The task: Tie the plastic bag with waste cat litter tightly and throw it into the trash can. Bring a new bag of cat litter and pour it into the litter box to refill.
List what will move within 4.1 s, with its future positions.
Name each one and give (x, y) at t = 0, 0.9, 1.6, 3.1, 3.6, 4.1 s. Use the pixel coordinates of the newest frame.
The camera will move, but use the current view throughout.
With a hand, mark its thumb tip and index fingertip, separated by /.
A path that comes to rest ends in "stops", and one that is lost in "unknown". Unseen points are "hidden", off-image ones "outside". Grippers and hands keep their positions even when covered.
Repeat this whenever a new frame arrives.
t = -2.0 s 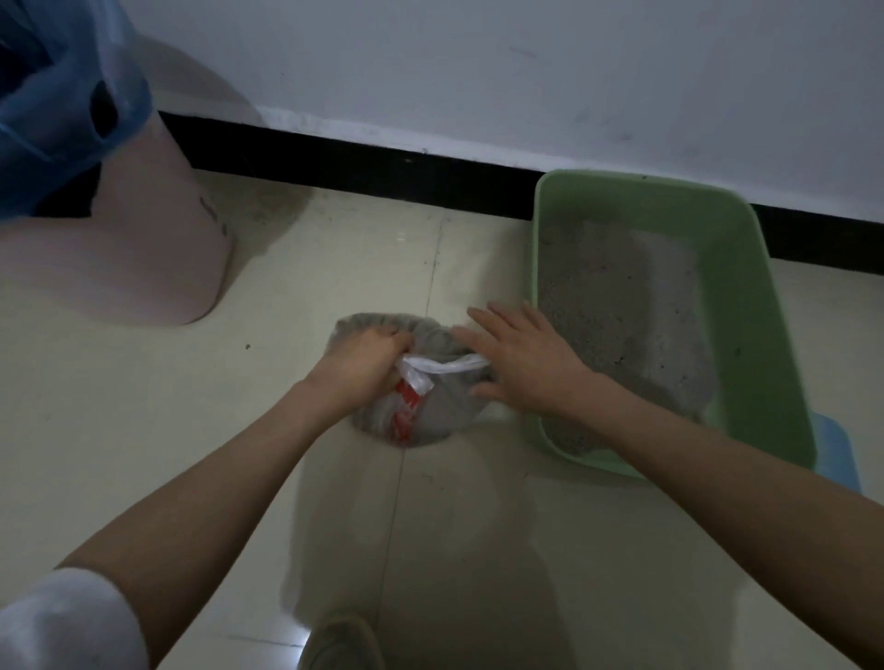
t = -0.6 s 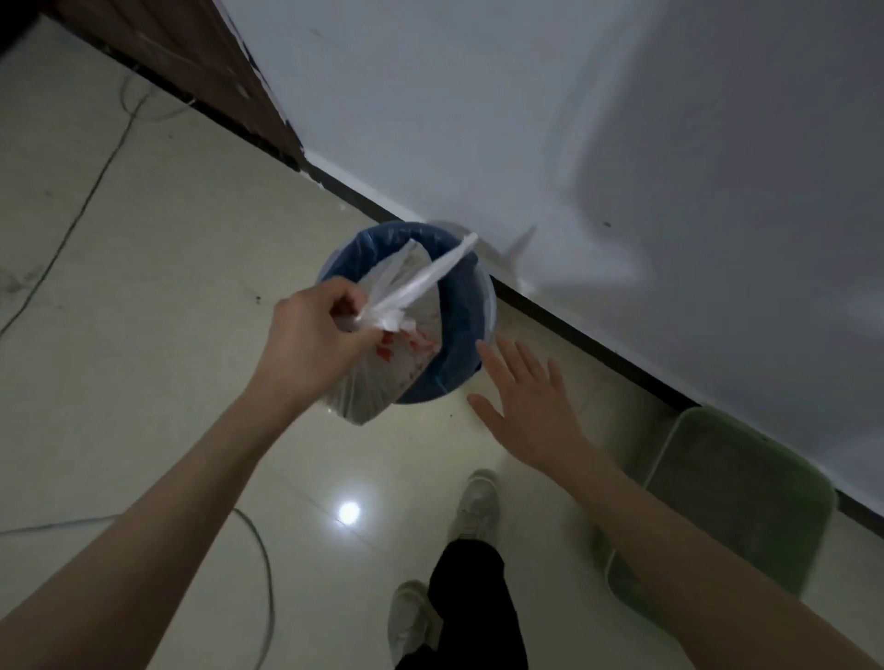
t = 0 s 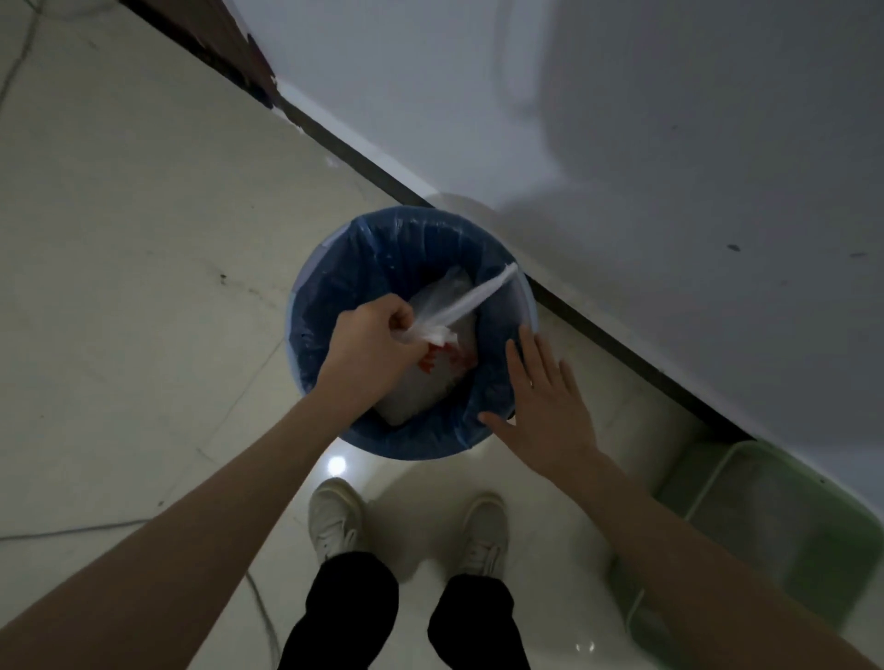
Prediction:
left hand: (427, 336)/(413, 329) (122, 378)/(73, 236) unknown
right hand: (477, 404)/(511, 331) (259, 449)/(347, 302) unknown

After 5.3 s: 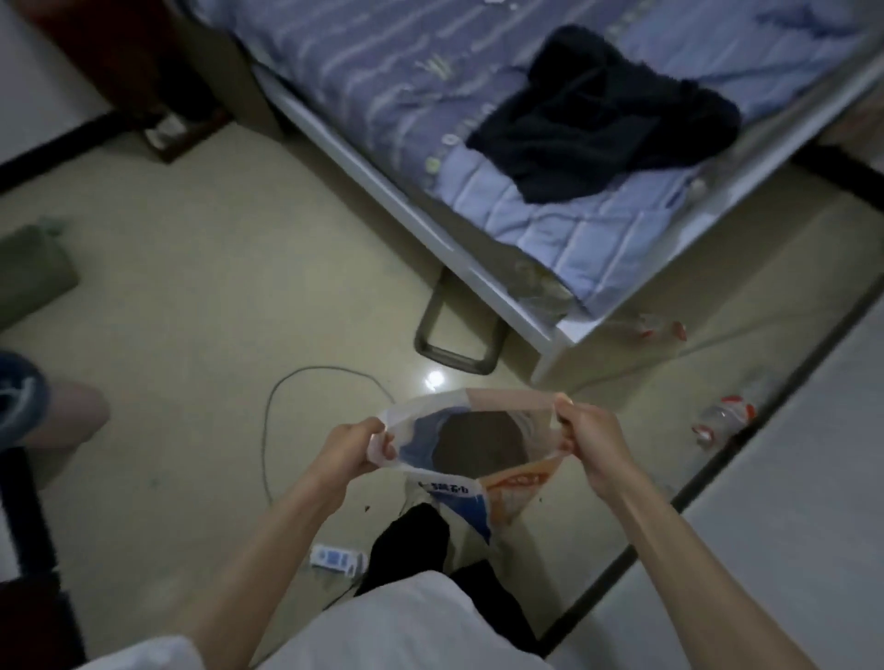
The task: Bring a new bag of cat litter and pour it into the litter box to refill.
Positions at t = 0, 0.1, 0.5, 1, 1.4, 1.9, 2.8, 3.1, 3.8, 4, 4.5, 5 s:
blue, white and orange cat litter bag: (472, 457) (437, 452) (279, 382) (97, 283) (26, 221) outside (66, 214) (69, 211) (75, 220) (74, 215) (76, 225) (81, 234)
left hand: (382, 430)/(395, 437) (326, 438)/(342, 445) (109, 364)/(128, 363) outside outside outside (14, 199)/(16, 194) (14, 179)/(29, 194) (26, 187)/(24, 186) (26, 181)/(13, 182) (32, 185)/(35, 186) (25, 183)/(27, 183)
right hand: (551, 400)/(542, 410) (499, 386)/(486, 399) (256, 275)/(246, 287) (41, 166)/(36, 180) outside outside (13, 173)/(16, 176) (22, 157)/(21, 164) (67, 190)/(68, 192) (68, 184)/(67, 185) (54, 181)/(55, 180) (95, 227)/(93, 218)

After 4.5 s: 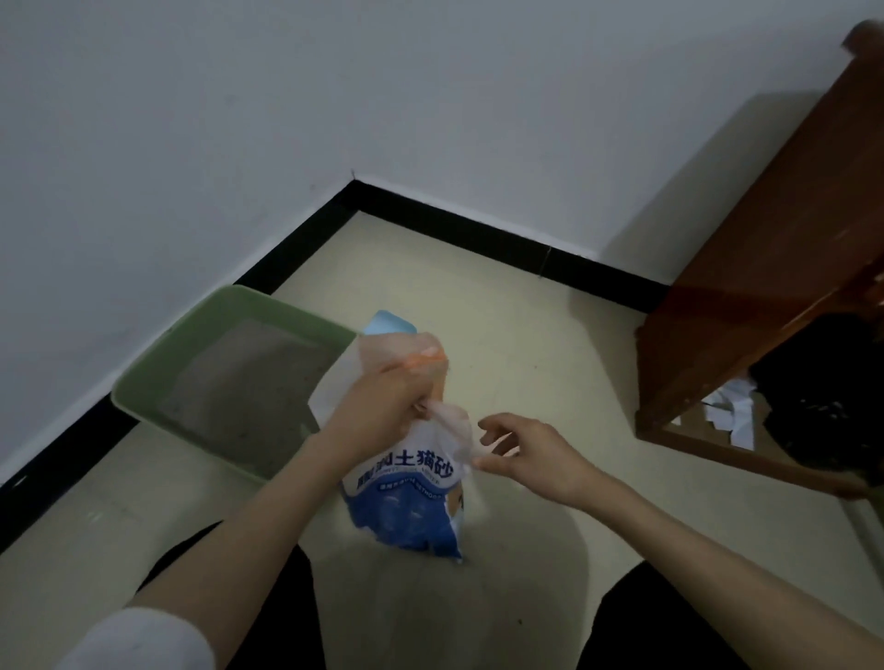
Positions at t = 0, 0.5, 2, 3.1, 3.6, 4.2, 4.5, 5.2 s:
blue, white and orange cat litter bag: (403, 453) (402, 447) (379, 399) (373, 415) (380, 443) (390, 430) (374, 419) (398, 422)
left hand: (423, 401)/(424, 404) (421, 375)/(422, 384) (229, 341)/(238, 344) (205, 386)/(204, 377) (339, 381)/(324, 320) (411, 352)/(418, 357) (422, 354)/(428, 360) (384, 329)/(398, 331)
right hand: (466, 455)/(472, 427) (415, 522)/(441, 464) (474, 339)/(467, 362) (447, 325)/(446, 342) (442, 352)/(441, 366) (465, 369)/(466, 386) (472, 387)/(489, 402) (471, 340)/(487, 382)

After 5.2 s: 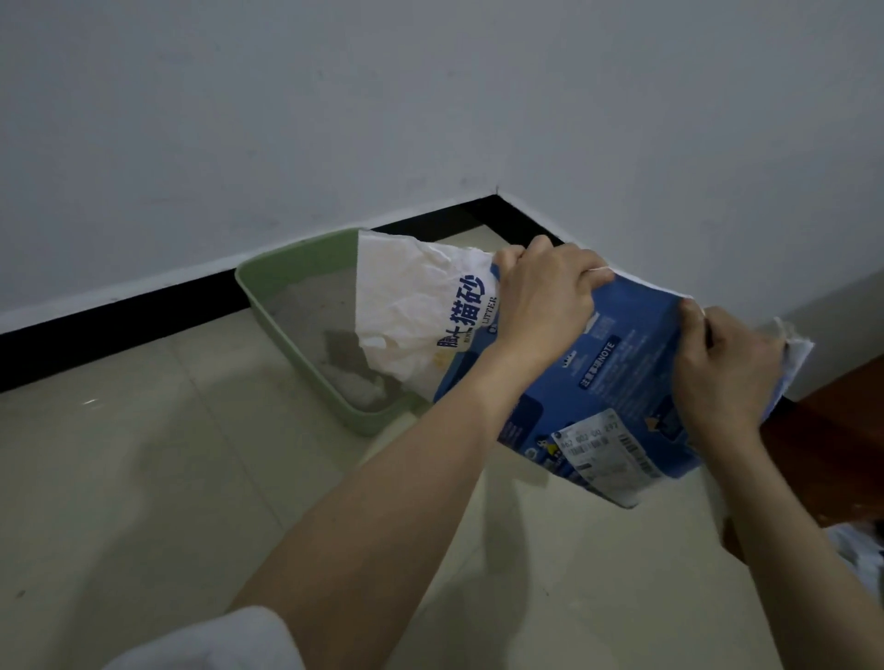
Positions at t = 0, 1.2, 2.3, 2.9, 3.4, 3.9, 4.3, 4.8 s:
blue, white and orange cat litter bag: (559, 366) (553, 383) (541, 375) (549, 382) (550, 380) (553, 382) (535, 375) (533, 368)
left hand: (604, 254)/(606, 269) (565, 249)/(567, 255) (564, 238)/(565, 264) (569, 256)/(573, 279) (567, 252)/(574, 268) (568, 253)/(576, 261) (546, 256)/(563, 263) (578, 280)/(579, 289)
right hand: (694, 298)/(692, 352) (667, 276)/(673, 338) (668, 276)/(663, 333) (666, 294)/(665, 349) (668, 286)/(666, 342) (661, 289)/(661, 347) (635, 288)/(633, 339) (632, 297)/(629, 347)

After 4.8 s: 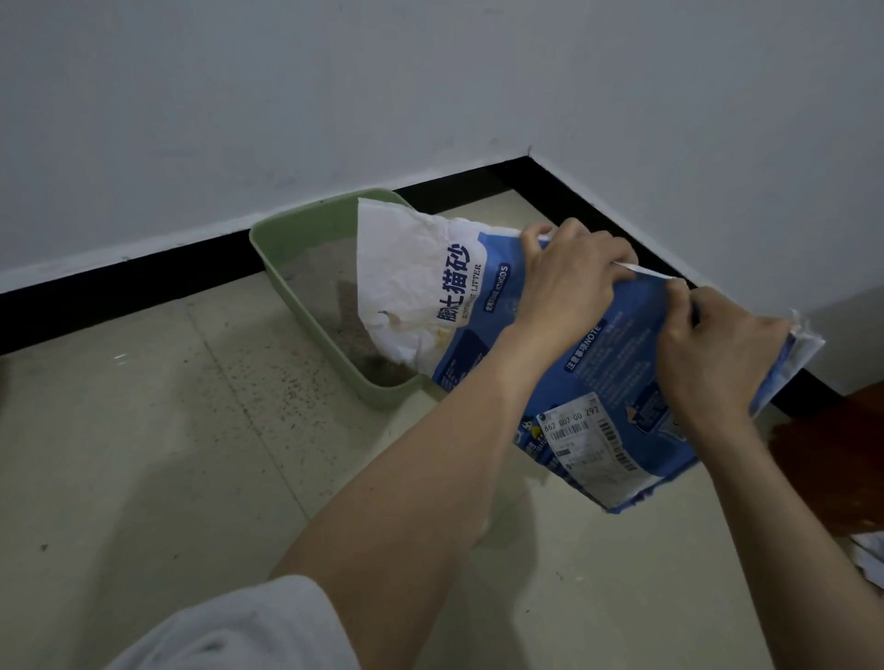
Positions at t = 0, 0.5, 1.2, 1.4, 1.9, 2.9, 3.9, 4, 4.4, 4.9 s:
blue, white and orange cat litter bag: (566, 352) (590, 338) (610, 347) (620, 360) (630, 365) (580, 341) (597, 366) (592, 369) (553, 417) (537, 408)
left hand: (627, 255)/(626, 265) (659, 216)/(665, 229) (674, 230)/(681, 234) (679, 245)/(684, 250) (702, 242)/(706, 247) (636, 245)/(645, 248) (664, 258)/(671, 264) (664, 260)/(672, 264) (597, 357)/(603, 363) (455, 326)/(430, 298)
right hand: (692, 276)/(682, 335) (722, 246)/(715, 314) (751, 248)/(748, 317) (753, 264)/(746, 333) (781, 263)/(769, 335) (691, 259)/(684, 322) (720, 273)/(721, 345) (718, 281)/(716, 348) (630, 394)/(622, 439) (607, 386)/(614, 427)

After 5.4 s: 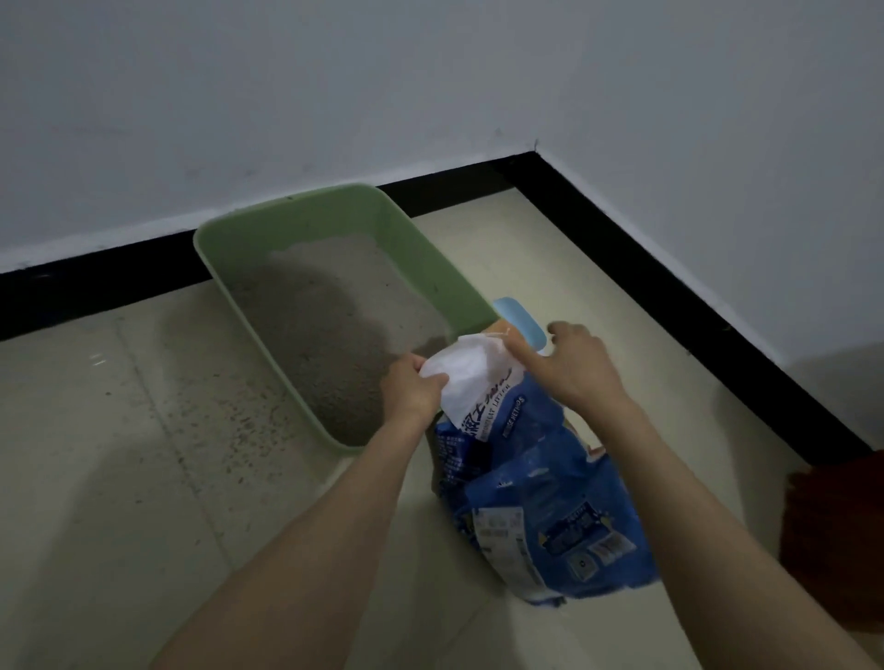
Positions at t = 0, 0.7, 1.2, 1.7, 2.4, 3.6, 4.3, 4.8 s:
blue, white and orange cat litter bag: (528, 477) (543, 484) (602, 540) (720, 659) outside outside outside hidden
left hand: (441, 373)/(433, 368) (489, 395)/(495, 380) (517, 399)/(525, 335) (643, 439)/(680, 455) outside outside outside unknown
right hand: (506, 334)/(544, 332) (595, 391)/(578, 407) (716, 461)/(680, 475) outside/(828, 637) outside outside outside unknown

